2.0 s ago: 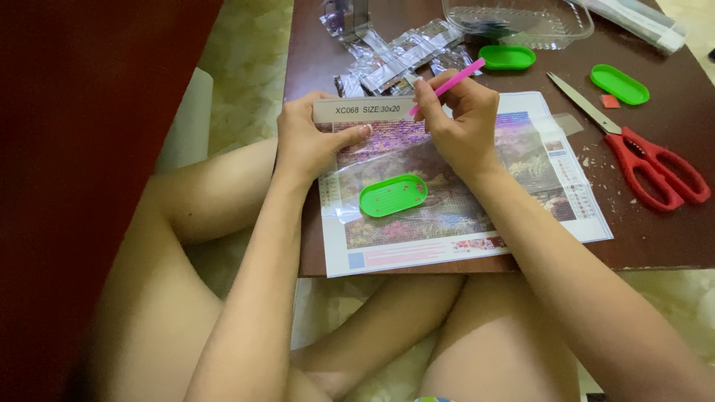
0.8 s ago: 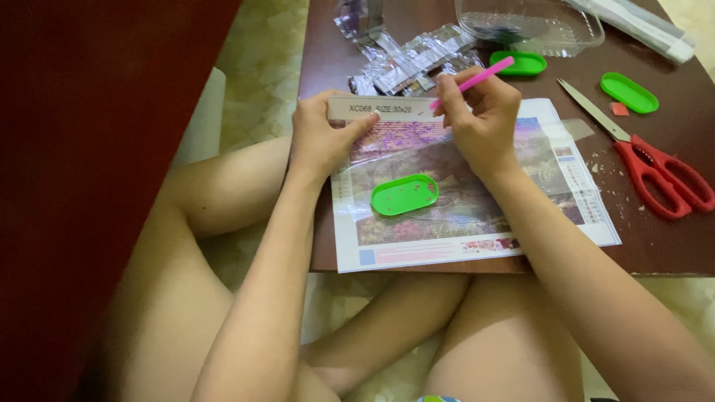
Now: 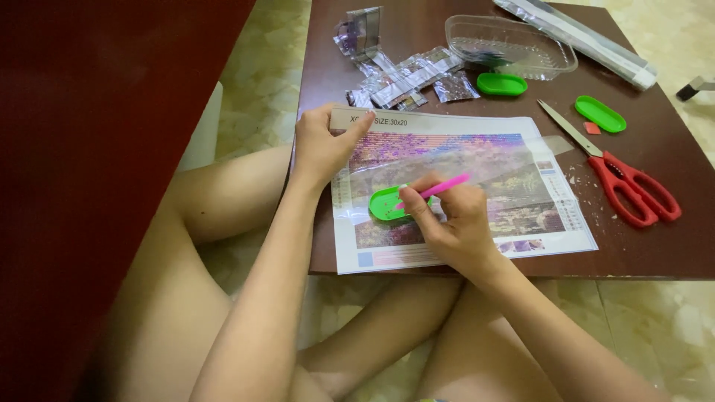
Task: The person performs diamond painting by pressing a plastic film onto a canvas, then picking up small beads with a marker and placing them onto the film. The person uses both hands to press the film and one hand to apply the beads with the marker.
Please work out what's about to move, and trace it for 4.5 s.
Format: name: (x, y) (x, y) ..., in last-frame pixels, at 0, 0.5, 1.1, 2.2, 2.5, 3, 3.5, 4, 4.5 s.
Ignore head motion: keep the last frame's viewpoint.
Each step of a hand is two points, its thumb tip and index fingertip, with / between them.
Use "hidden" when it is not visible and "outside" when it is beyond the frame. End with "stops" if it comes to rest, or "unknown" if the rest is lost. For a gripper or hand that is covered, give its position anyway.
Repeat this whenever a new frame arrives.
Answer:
pink applicator pen: (433, 191) (431, 190) (433, 119) (425, 125) stops
left hand: (373, 118)/(358, 121) (359, 102)/(358, 126) (367, 111)/(363, 121) (368, 121)/(358, 120) stops
right hand: (406, 190)/(406, 203) (403, 189)/(403, 200) (406, 116)/(404, 127) (396, 122)/(399, 133) stops

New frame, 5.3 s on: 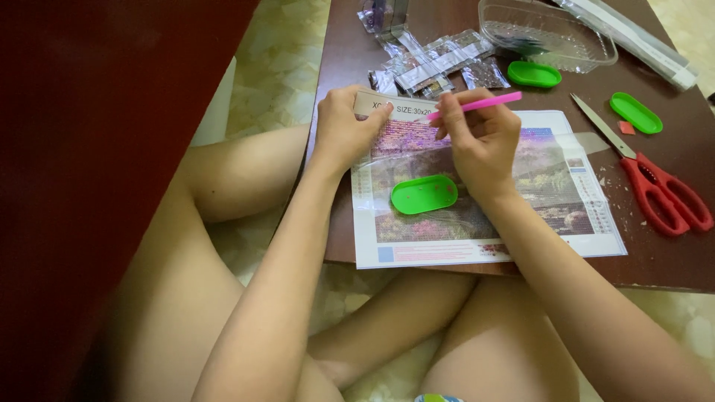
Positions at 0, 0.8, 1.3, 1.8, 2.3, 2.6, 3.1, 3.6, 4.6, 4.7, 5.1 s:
pink applicator pen: (474, 106) (503, 174) (505, 174) (511, 166) (509, 124) (472, 108) (461, 116) (455, 119) stops
left hand: (389, 107)/(379, 104) (388, 107)/(379, 103) (388, 107)/(379, 103) (405, 114)/(389, 115) (396, 107)/(385, 124) (398, 113)/(383, 123) stops
right hand: (445, 94)/(438, 107) (472, 165)/(467, 184) (473, 162)/(467, 184) (480, 156)/(471, 173) (469, 112)/(468, 123) (442, 97)/(436, 111) (426, 108)/(424, 118) (423, 112)/(420, 119) stops

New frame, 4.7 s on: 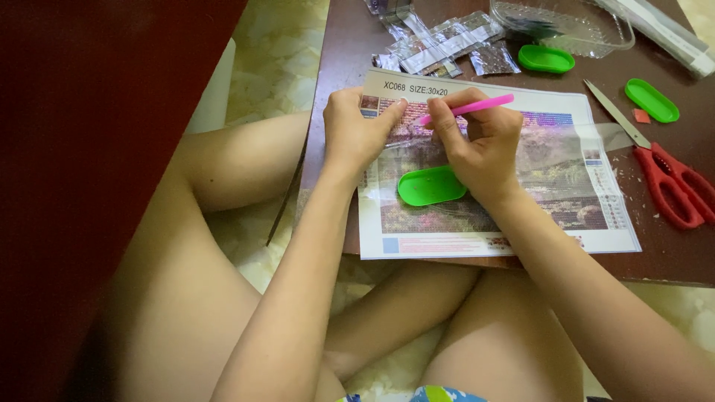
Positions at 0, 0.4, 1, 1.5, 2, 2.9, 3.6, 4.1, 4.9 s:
pink applicator pen: (465, 109) (463, 110) (508, 150) (526, 166) (516, 168) (478, 103) (472, 106) stops
left hand: (404, 105)/(390, 108) (405, 106)/(391, 111) (412, 117)/(393, 112) (412, 122)/(393, 113) (414, 121)/(393, 112) (400, 109)/(388, 104) (407, 107)/(390, 113) stops
right hand: (432, 100)/(429, 112) (429, 102)/(426, 111) (474, 143)/(470, 147) (495, 158)/(489, 172) (487, 161)/(485, 175) (445, 103)/(446, 106) (441, 99)/(437, 112) stops

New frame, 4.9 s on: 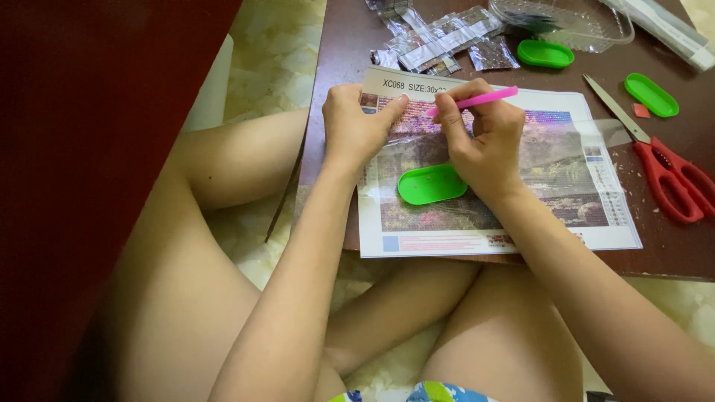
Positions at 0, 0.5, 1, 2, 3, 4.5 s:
pink applicator pen: (471, 102) (504, 90) (533, 108) (551, 127) (493, 174) (506, 180)
green oval tray with beads: (432, 183) (432, 183) (432, 183) (432, 183) (433, 176) (447, 178)
left hand: (406, 101)/(389, 108) (395, 96)/(388, 103) (351, 103)/(350, 68) (438, 141)/(411, 96) (401, 101)/(387, 74) (395, 92)/(394, 90)
right hand: (439, 92)/(437, 108) (470, 81)/(469, 81) (497, 96)/(491, 85) (527, 114)/(517, 105) (451, 196)/(462, 148) (469, 202)/(477, 164)

